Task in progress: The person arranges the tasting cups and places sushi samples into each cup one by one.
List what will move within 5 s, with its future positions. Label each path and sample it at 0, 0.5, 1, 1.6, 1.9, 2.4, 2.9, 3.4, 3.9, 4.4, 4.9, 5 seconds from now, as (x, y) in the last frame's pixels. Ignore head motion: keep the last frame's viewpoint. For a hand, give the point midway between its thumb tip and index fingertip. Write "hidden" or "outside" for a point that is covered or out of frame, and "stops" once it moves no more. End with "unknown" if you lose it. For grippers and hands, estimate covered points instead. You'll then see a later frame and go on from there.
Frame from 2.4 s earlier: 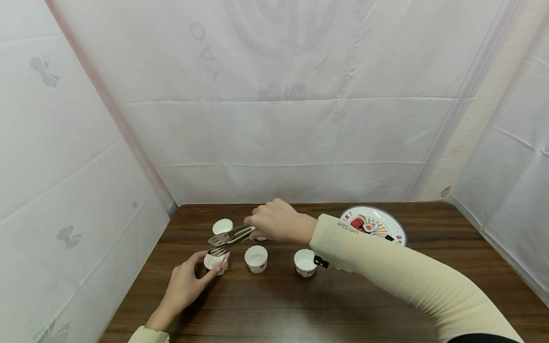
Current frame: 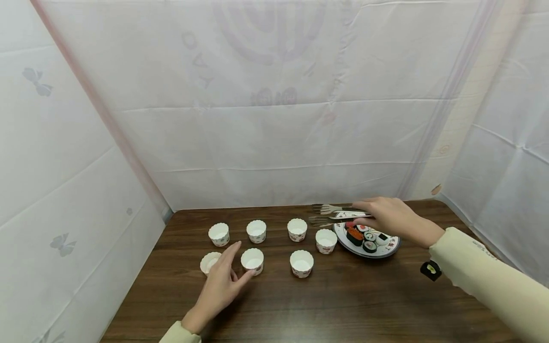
metal serving tongs: (341, 213) (367, 215) (391, 219) (406, 227) (409, 230) (409, 231) (409, 232) (409, 232) (409, 232) (409, 223) (398, 213) (394, 213)
rice ball with seaweed patch: (383, 238) (383, 238) (383, 238) (383, 238) (383, 238) (383, 238) (383, 238) (383, 238) (382, 237) (379, 226) (368, 218) (364, 217)
right hand: (348, 218) (373, 217) (397, 223) (412, 232) (414, 234) (415, 237) (415, 237) (416, 237) (417, 237) (417, 225) (405, 214) (400, 213)

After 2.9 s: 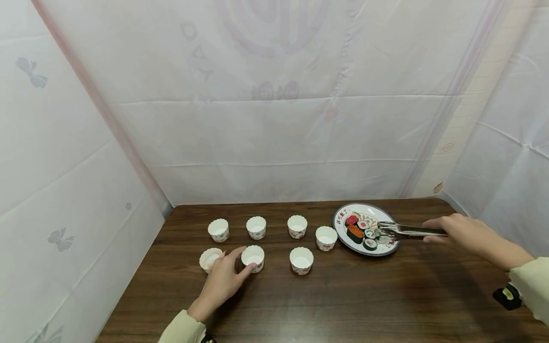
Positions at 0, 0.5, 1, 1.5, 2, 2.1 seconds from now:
metal serving tongs: (410, 231) (410, 231) (410, 231) (411, 222) (399, 211) (395, 211)
rice ball with seaweed patch: (383, 236) (384, 236) (383, 235) (380, 225) (369, 216) (365, 215)
right hand: (416, 236) (417, 236) (418, 236) (419, 224) (406, 213) (402, 212)

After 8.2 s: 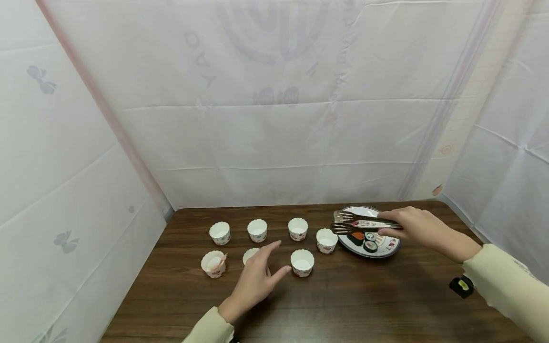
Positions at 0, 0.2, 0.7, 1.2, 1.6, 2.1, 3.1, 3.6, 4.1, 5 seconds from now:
metal serving tongs: (365, 224) (372, 226) (390, 232) (401, 241) (405, 243) (406, 246) (405, 246) (407, 246) (407, 239) (387, 232)
round maki sushi roll: (371, 246) (371, 246) (371, 246) (371, 246) (371, 246) (371, 246) (369, 245) (370, 244) (370, 237) (349, 234)
left hand: (279, 256) (284, 255) (290, 257) (291, 258) stops
right hand: (372, 226) (379, 228) (398, 236) (410, 245) (413, 248) (413, 253) (412, 253) (413, 251) (417, 245) (397, 235)

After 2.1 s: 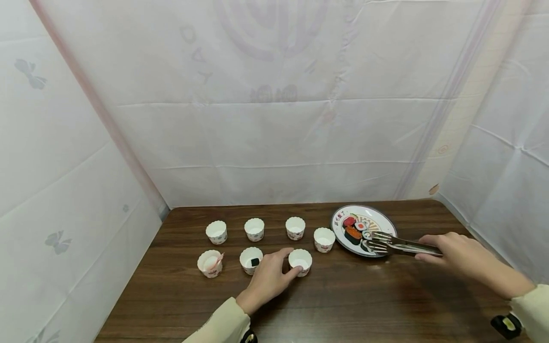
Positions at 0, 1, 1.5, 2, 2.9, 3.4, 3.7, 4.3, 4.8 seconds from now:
metal serving tongs: (403, 246) (403, 246) (405, 246) (405, 239) (385, 232) (377, 234) (377, 234) (379, 232) (386, 226)
round maki sushi roll: (367, 245) (367, 245) (368, 244) (367, 237) (347, 233) (322, 249) stops
right hand: (411, 253) (409, 253) (411, 251) (414, 245) (395, 235) (387, 241) (389, 242) (387, 237) (394, 230)

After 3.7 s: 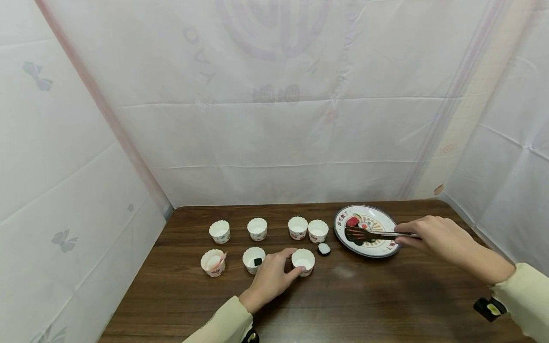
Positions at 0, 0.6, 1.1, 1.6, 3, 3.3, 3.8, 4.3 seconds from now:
metal serving tongs: (380, 234) (382, 233) (389, 226) (397, 227) (401, 235) stops
right hand: (392, 243) (391, 238) (398, 230) (405, 231) (409, 241) stops

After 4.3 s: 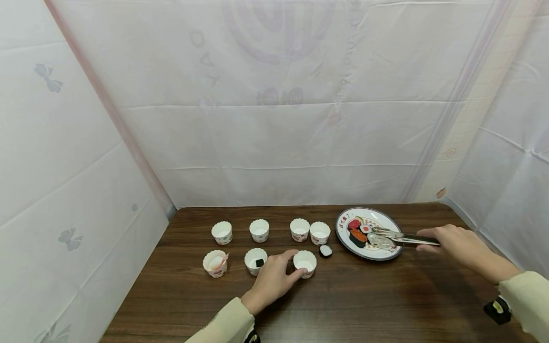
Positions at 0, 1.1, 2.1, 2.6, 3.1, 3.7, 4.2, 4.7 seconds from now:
metal serving tongs: (403, 238) (405, 230) (383, 232) (362, 237) (344, 242) (338, 245) stops
round maki sushi roll: (373, 238) (374, 230) (349, 237) (331, 242) (313, 250) (309, 253) (306, 256) (305, 266)
right hand: (411, 243) (414, 234) (392, 233) (372, 238) (353, 244) (348, 246) stops

